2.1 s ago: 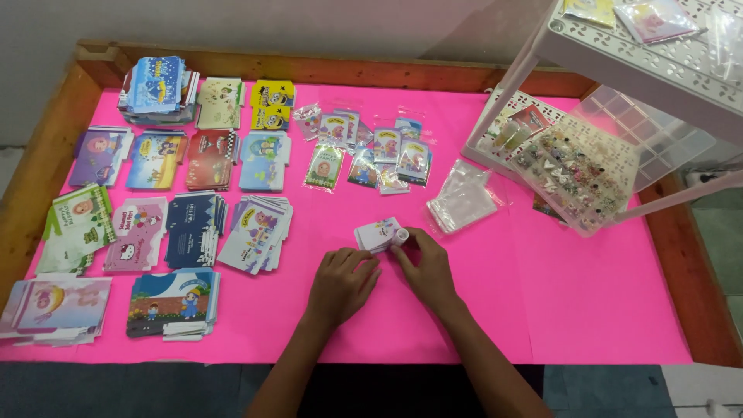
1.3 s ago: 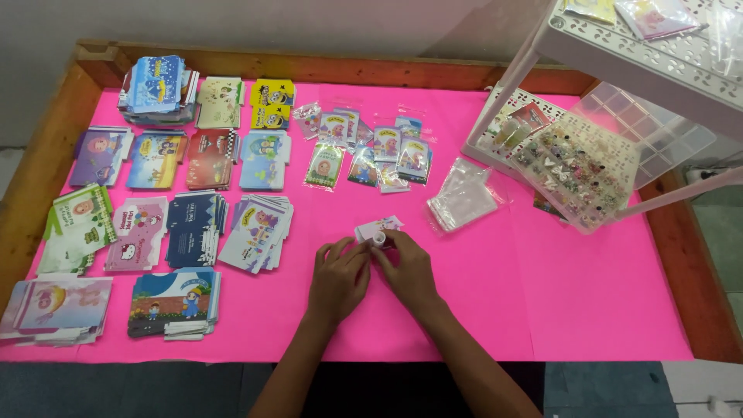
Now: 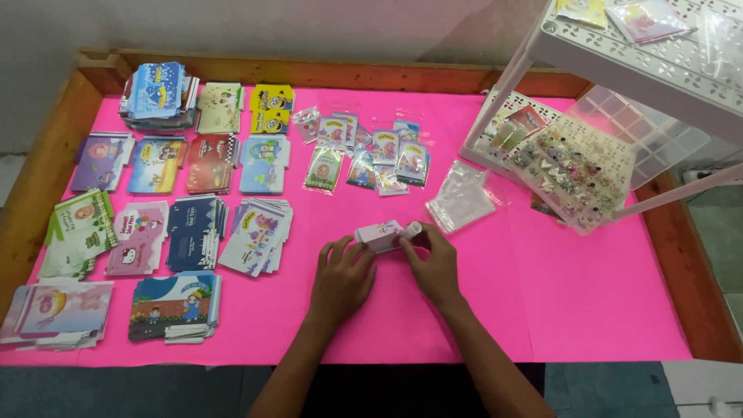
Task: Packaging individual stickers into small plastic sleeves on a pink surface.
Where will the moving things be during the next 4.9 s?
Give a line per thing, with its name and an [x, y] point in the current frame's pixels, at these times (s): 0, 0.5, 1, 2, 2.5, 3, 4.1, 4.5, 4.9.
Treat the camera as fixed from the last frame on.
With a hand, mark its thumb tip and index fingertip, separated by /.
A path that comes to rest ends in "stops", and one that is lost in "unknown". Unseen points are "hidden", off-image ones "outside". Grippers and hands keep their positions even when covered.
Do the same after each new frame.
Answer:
small purple cartoon paper envelope: [378, 236] [378, 232] [378, 236] [378, 242] [378, 242] [376, 240] [381, 229] [381, 240] [389, 253]
glue stick: [407, 233] [415, 236] [401, 233] [435, 252] [456, 258] [474, 260] stops
left hand: [373, 265]/[372, 256] [384, 251]/[381, 232] [382, 252]/[381, 235] [377, 251]/[374, 240] [375, 252]/[369, 248] [373, 255]/[367, 257] [382, 251]/[379, 246] [369, 247]/[369, 257] [373, 241]/[375, 242]
right hand: [399, 241]/[407, 228] [408, 244]/[412, 230] [393, 244]/[399, 228] [430, 263]/[434, 244] [446, 255]/[454, 238] [393, 249]/[390, 239] [392, 242]/[395, 236] [383, 254]/[395, 230] [397, 248]/[398, 251]

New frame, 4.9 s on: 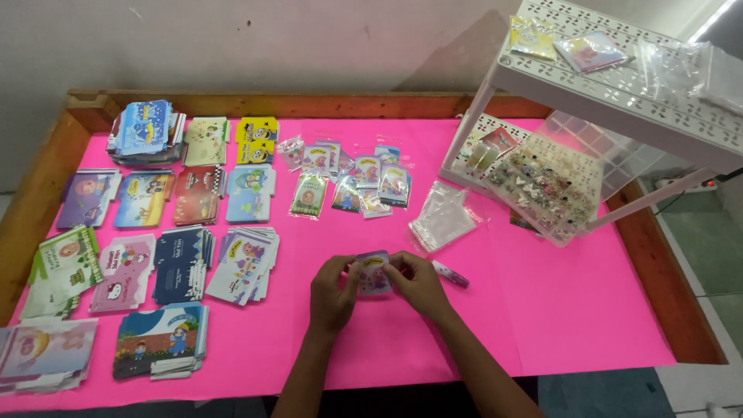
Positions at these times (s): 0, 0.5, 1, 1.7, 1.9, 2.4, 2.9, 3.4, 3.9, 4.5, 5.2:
small purple cartoon paper envelope: [373, 274] [375, 298] [374, 297] [378, 284] [375, 284] [395, 288] [379, 286] [380, 279] [394, 237] [371, 242] [379, 246]
small clear plastic sleeve: hidden hidden hidden hidden [419, 237] [359, 249] [377, 267] [375, 268] [370, 275] [364, 281] [369, 282]
left hand: [356, 263]/[359, 264] [406, 241]/[418, 243] [415, 240]/[417, 234] [417, 239]/[421, 235] [409, 231]/[413, 227] [345, 235]/[348, 230] [368, 259]/[368, 242] [363, 258]/[375, 260] [365, 265]/[365, 259] [375, 273]/[370, 274] [370, 265]/[370, 263]
right hand: [381, 268]/[383, 272] [378, 281]/[384, 283] [379, 278]/[382, 276] [385, 267]/[388, 252] [384, 270]/[388, 266] [404, 278]/[406, 280] [388, 281]/[384, 279] [390, 277]/[387, 275] [409, 240]/[407, 240] [380, 241]/[382, 242] [389, 246]/[396, 251]

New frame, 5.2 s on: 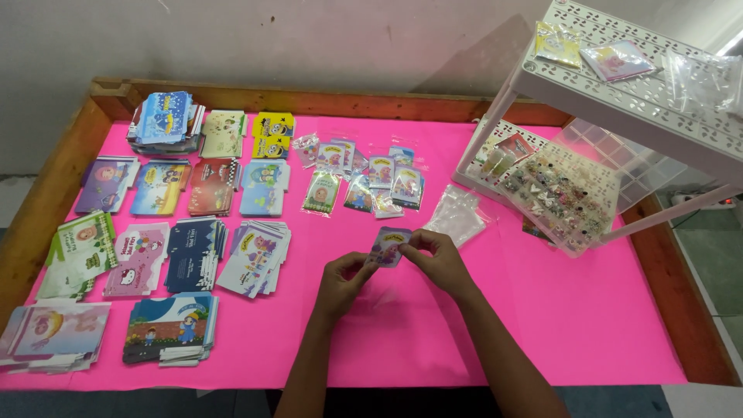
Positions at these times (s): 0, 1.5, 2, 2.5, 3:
small purple cartoon paper envelope: [389, 247] [375, 277] [370, 288] stops
left hand: [378, 265]/[379, 263] [375, 258]/[371, 251] [374, 260]/[369, 253] [373, 260]/[368, 250] [365, 257]/[356, 243]
right hand: [399, 248]/[405, 253] [385, 261]/[386, 253] [378, 272]/[385, 267] [377, 271]/[378, 259] [379, 271]/[380, 263]

